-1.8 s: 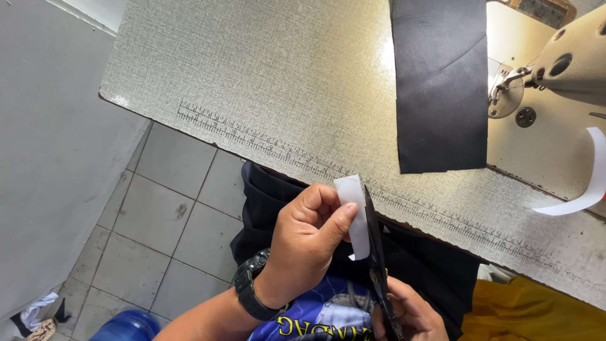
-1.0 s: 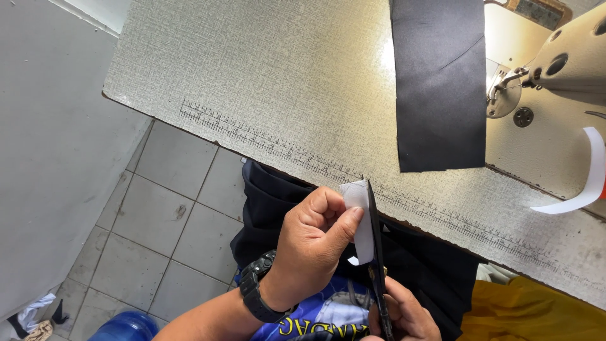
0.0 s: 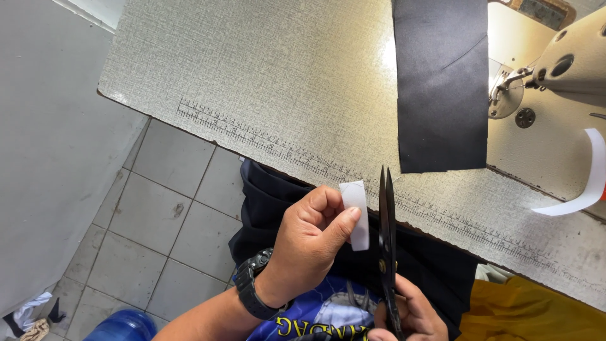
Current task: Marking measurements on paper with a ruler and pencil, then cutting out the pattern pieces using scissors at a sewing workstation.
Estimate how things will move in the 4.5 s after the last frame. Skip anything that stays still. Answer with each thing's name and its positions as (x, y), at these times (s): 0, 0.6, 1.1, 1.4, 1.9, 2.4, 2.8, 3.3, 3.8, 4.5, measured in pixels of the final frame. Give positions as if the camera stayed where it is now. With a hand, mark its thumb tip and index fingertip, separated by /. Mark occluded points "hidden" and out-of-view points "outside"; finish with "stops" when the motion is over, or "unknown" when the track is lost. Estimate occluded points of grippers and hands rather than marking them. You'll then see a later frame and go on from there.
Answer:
white paper pattern piece: (357, 215) (343, 203) (342, 207) (340, 207) (342, 207) (342, 208) (343, 210) (344, 234) (341, 237) (347, 205)
large black tailor scissors: (387, 262) (379, 272) (379, 271) (378, 270) (379, 271) (379, 269) (381, 271) (383, 276) (385, 282) (429, 268)
left hand: (356, 211)/(346, 223) (351, 208)/(348, 219) (352, 212)/(349, 225) (353, 211)/(347, 225) (354, 212)/(348, 227) (353, 211)/(349, 225) (355, 214)/(351, 228) (352, 241)/(345, 255) (351, 245)/(334, 263) (348, 225)/(362, 215)
right hand: (366, 333)/(383, 268) (383, 327)/(375, 280) (378, 329)/(376, 278) (372, 330)/(376, 278) (381, 325)/(375, 279) (363, 337)/(377, 275) (362, 337)/(378, 277) unknown

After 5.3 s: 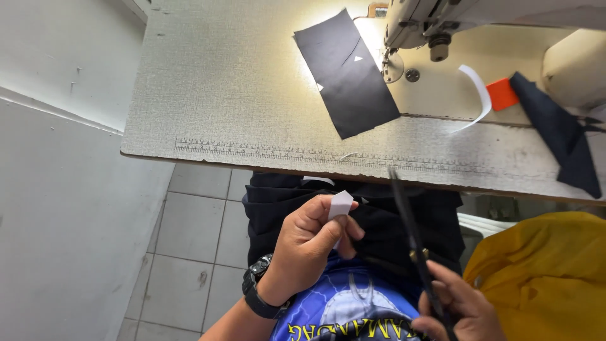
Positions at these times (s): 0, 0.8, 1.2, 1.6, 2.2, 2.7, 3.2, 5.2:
white paper pattern piece: (339, 208) (349, 244) (348, 242) (347, 242) (346, 241) (345, 241) (347, 240) (423, 199)
large black tailor scissors: (418, 254) (395, 288) (393, 288) (391, 286) (393, 291) (391, 288) (391, 287) (438, 231)
left hand: (343, 217)/(355, 208) (357, 251)/(363, 254) (356, 249)/(361, 254) (356, 247)/(360, 256) (355, 247)/(356, 258) (354, 247)/(356, 258) (356, 245)/(356, 258) (428, 189)/(421, 182)
right hand: (411, 325)/(425, 261) outside/(403, 292) outside/(403, 293) outside/(402, 292) outside/(396, 294) outside/(397, 292) outside/(396, 294) (401, 285)/(447, 240)

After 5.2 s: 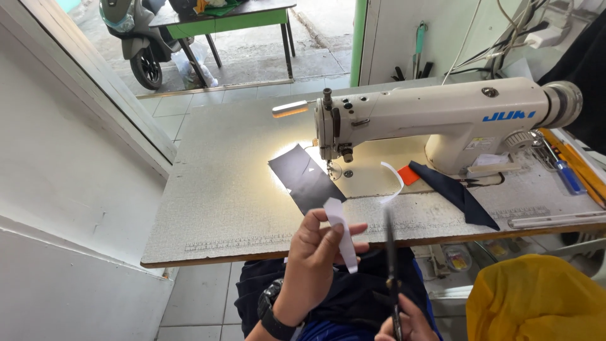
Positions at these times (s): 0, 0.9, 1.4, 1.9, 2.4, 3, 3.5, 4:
white paper pattern piece: (342, 234) (355, 283) (346, 269) (336, 246) (340, 247) stops
large black tailor scissors: (392, 278) (387, 292) (366, 301) stops
left hand: (341, 227)/(339, 225) (351, 261)/(344, 266) (342, 251)/(335, 259) (336, 240)/(332, 252) (340, 250)/(338, 260) stops
right hand: (379, 335)/(402, 285) (369, 336)/(387, 291) outside/(366, 304) outside/(363, 307) outside/(363, 303) stops

